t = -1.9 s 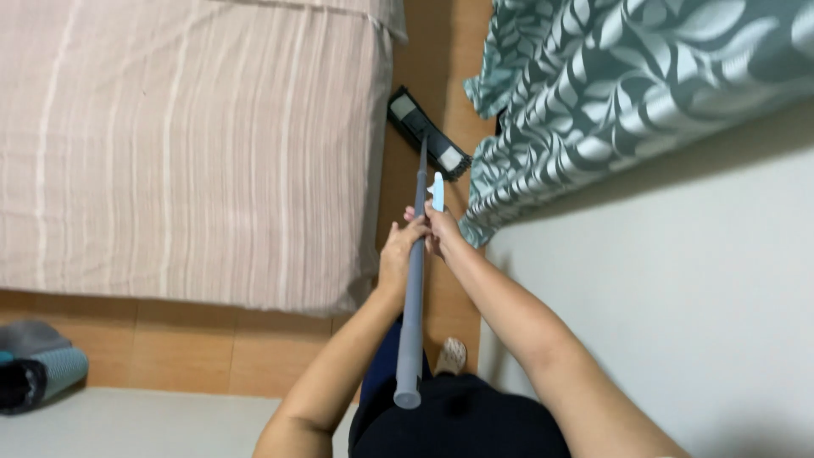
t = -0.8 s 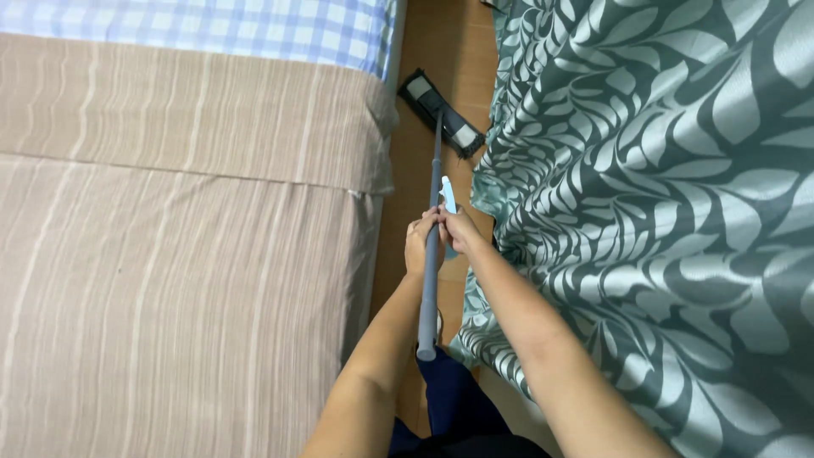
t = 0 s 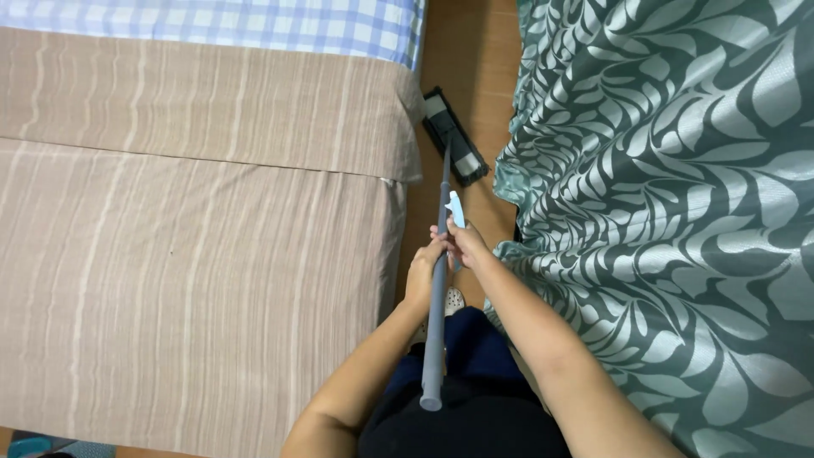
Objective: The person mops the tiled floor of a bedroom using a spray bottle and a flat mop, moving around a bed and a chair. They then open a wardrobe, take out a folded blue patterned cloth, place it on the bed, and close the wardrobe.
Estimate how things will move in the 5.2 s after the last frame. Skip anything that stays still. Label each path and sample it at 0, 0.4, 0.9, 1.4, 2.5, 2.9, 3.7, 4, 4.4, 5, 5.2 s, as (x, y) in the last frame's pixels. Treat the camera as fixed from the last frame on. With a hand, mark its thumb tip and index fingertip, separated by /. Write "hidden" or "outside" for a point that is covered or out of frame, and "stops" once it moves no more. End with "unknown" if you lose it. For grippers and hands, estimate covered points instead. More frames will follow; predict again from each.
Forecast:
grey flat mop: (445, 187) (456, 128) outside outside outside outside outside outside outside outside (469, 19)
light blue spray bottle: (458, 221) (471, 167) (493, 55) outside outside outside outside outside outside (480, 53) (478, 73)
left hand: (447, 255)/(449, 245) (466, 185)/(464, 176) (497, 42)/(493, 39) outside outside outside outside outside outside (485, 24)/(481, 15) (482, 41)/(479, 34)
right hand: (450, 214)/(442, 217) (463, 160)/(457, 165) (486, 51)/(480, 58) outside outside outside outside outside outside (471, 50)/(468, 52) (465, 72)/(465, 76)

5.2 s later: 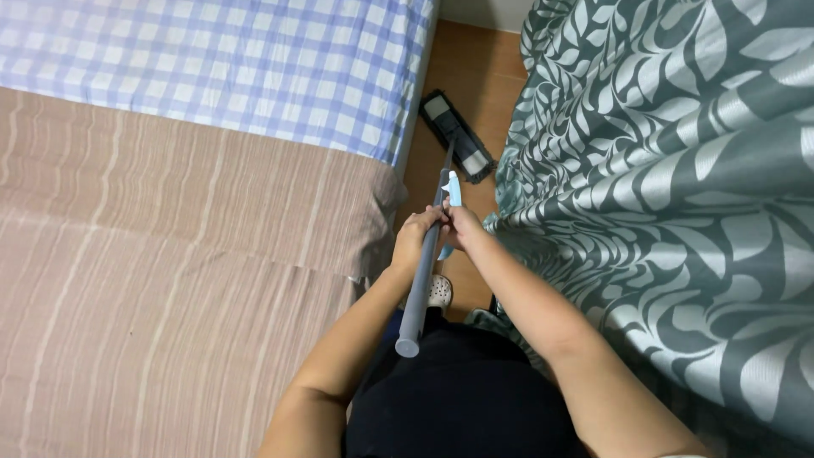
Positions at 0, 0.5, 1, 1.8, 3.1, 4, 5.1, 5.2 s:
grey flat mop: (445, 173) (419, 202) (430, 157) (477, 17) (448, 158) (505, 40) (386, 311) (391, 314)
light blue spray bottle: (455, 202) (433, 229) (442, 190) (484, 67) (457, 203) (510, 95) (381, 334) (389, 338)
left hand: (446, 230)/(444, 220) (400, 271)/(406, 258) (421, 213)/(421, 203) (476, 58)/(475, 50) (437, 231)/(443, 220) (508, 81)/(509, 77) (348, 388)/(347, 383) (355, 394)/(355, 385)
right hand: (443, 200)/(443, 202) (423, 227)/(419, 226) (433, 189)/(437, 186) (474, 62)/(476, 64) (449, 200)/(450, 201) (500, 92)/(503, 92) (366, 334)/(376, 329) (372, 337)/(377, 333)

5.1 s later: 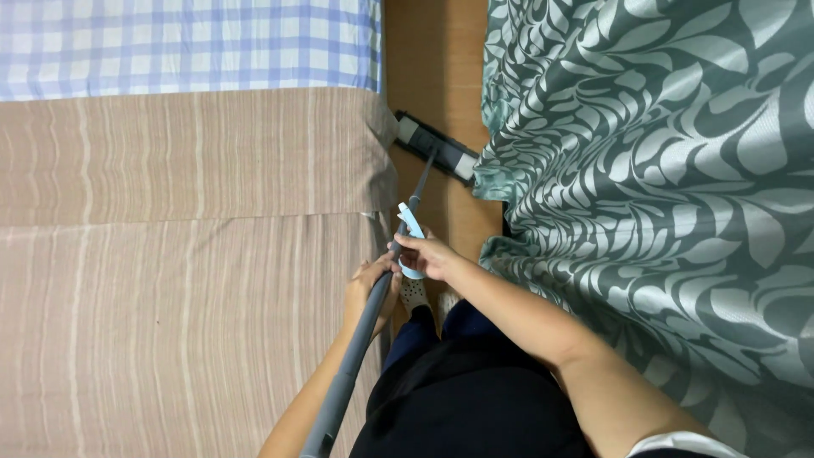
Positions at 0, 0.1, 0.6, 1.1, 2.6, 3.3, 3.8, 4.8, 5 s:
grey flat mop: (415, 200) (421, 204) (443, 221) (446, 312) outside outside outside outside outside
light blue spray bottle: (413, 234) (422, 238) (457, 252) (456, 322) outside outside outside outside outside
left hand: (399, 274)/(396, 270) (406, 280)/(405, 273) (442, 300)/(444, 293) (451, 404)/(452, 396) outside outside outside outside outside
right hand: (399, 236)/(407, 231) (405, 240)/(409, 238) (444, 258)/(453, 244) (448, 316)/(444, 316) outside outside outside outside outside

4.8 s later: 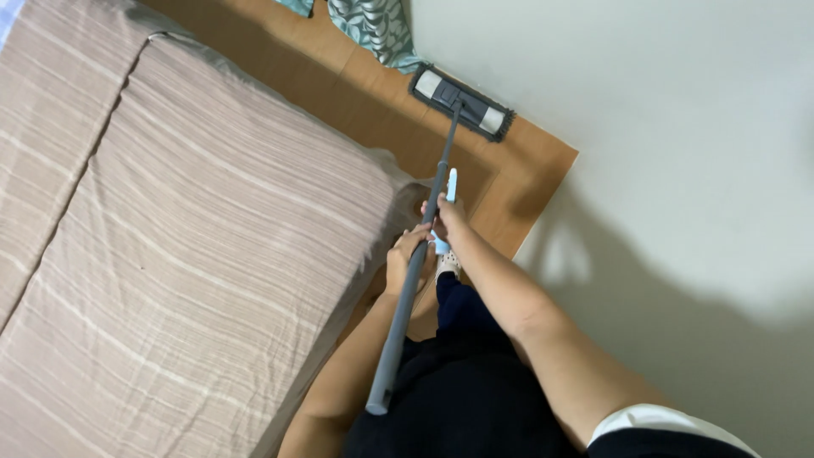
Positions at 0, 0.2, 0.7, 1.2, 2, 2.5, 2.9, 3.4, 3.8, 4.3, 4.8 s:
grey flat mop: (441, 168) (441, 198) (393, 307) (433, 296) (425, 328) (317, 428) outside outside outside outside outside
light blue spray bottle: (449, 200) (448, 218) (395, 314) (423, 319) (412, 355) (321, 425) outside outside outside outside outside
left hand: (432, 246)/(429, 236) (421, 274)/(422, 264) (343, 395)/(344, 388) (383, 376)/(385, 369) (378, 403)/(380, 397) outside outside outside outside outside outside
right hand: (441, 192)/(438, 195) (441, 211)/(443, 211) (388, 310)/(388, 304) (416, 315)/(420, 310) (403, 350)/(406, 345) (315, 422)/(319, 416) outside outside outside outside outside

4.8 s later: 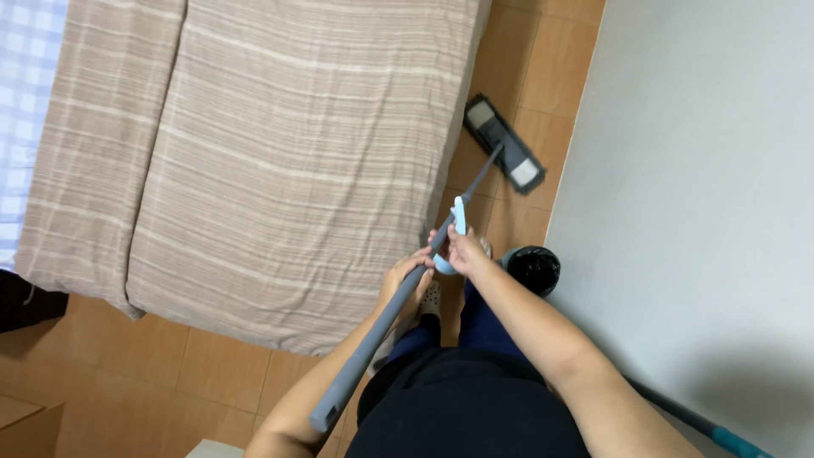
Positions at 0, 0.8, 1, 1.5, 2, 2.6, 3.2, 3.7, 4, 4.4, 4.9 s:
grey flat mop: (464, 200) (487, 248) (482, 290) (473, 362) (467, 344) (435, 371) outside outside outside outside outside
light blue spray bottle: (458, 229) (482, 271) (469, 300) (464, 324) (474, 309) (456, 326) (439, 388) (442, 428) (452, 435) outside outside
left hand: (429, 273)/(431, 266) (458, 318)/(461, 310) (451, 353)/(455, 346) (452, 419)/(462, 412) (463, 407)/(463, 398) (426, 442)/(429, 432) outside outside outside outside outside
right hand: (452, 224)/(452, 223) (474, 267)/(475, 266) (466, 296)/(466, 290) (460, 322)/(453, 319) (457, 314)/(447, 306) (448, 323)/(442, 320) (433, 380)/(428, 373) (461, 395)/(461, 390) (474, 409)/(476, 405) outside outside

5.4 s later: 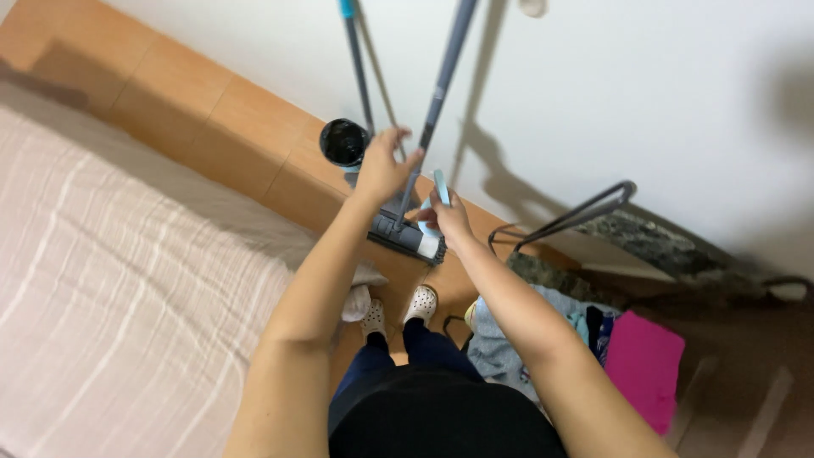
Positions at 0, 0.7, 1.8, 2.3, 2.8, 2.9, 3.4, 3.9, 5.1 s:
grey flat mop: (426, 137) (342, 254) hidden hidden hidden hidden hidden hidden hidden
light blue spray bottle: (438, 200) (258, 338) outside outside outside outside outside outside outside
left hand: (421, 152)/(406, 132) (240, 364)/(238, 353) outside outside outside outside outside outside outside
right hand: (434, 189)/(434, 187) (245, 347)/(249, 337) outside outside outside outside outside outside outside

